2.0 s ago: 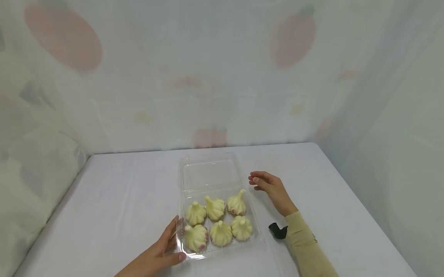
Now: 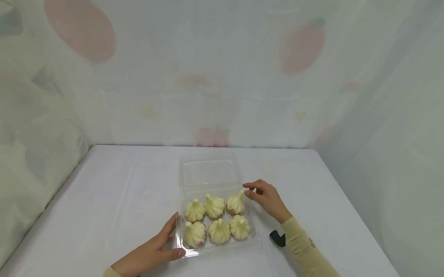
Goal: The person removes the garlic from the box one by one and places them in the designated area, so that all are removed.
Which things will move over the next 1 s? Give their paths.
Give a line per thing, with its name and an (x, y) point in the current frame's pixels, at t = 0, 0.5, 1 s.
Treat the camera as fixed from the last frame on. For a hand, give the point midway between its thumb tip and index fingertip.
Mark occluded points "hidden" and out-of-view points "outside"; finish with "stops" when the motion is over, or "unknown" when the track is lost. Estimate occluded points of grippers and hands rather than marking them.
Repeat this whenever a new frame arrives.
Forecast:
right hand: (240, 190) (232, 195) (224, 199)

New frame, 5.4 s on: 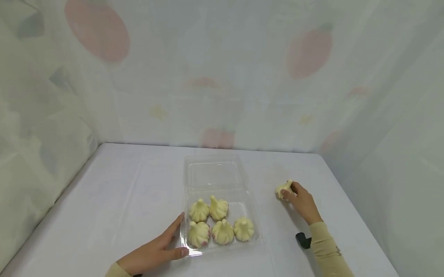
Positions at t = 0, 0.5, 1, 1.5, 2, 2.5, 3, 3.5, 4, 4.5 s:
right hand: (282, 186) (282, 187) (287, 185) (294, 180) (294, 177) (287, 178) (278, 182) (268, 189) (260, 195) (254, 201)

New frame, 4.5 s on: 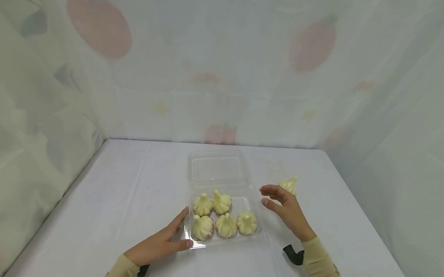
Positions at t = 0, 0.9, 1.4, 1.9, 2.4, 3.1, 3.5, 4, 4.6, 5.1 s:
white garlic bulb: (246, 223) (246, 223) (246, 224) (245, 223) (247, 221) (253, 211) (258, 206) (267, 202) (283, 195) (295, 199)
right hand: (257, 196) (238, 215) (236, 222) (236, 218) (238, 215) (247, 203) (253, 198) (262, 193) (280, 189) (293, 190)

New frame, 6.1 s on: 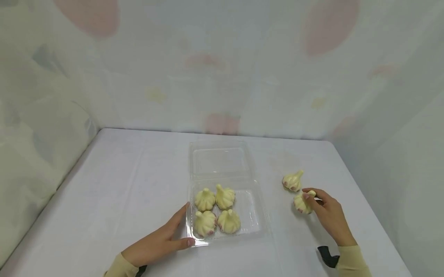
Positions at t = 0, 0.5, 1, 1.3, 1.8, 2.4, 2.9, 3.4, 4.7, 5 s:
right hand: (300, 193) (295, 196) (296, 196) (295, 194) (297, 195) (299, 192) (301, 188) (298, 187) (271, 189) (268, 192)

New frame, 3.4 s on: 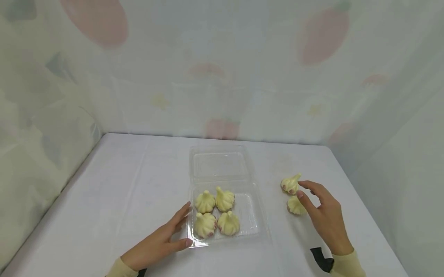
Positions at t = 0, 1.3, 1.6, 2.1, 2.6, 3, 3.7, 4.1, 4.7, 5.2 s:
white garlic bulb: (229, 223) (229, 223) (229, 223) (229, 223) (229, 223) (229, 223) (227, 225) (227, 225) (228, 223) (238, 210)
left hand: (186, 222) (187, 230) (184, 239) stops
right hand: (295, 189) (269, 191) (266, 194) (260, 196) (242, 205) (228, 215) (222, 221) (221, 222) (223, 218) (236, 206)

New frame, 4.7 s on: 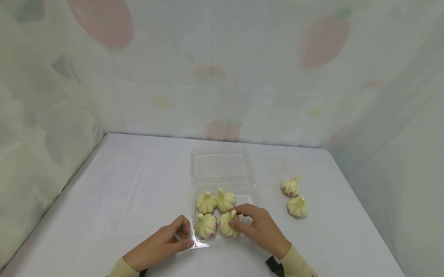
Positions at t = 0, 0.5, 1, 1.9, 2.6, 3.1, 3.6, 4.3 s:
white garlic bulb: (229, 224) (239, 211) (246, 208) (267, 202) (297, 197) (307, 205) (316, 213) (313, 223)
right hand: (225, 219) (237, 207) (243, 202) (266, 196) (297, 190) (309, 197) (317, 205) (311, 215)

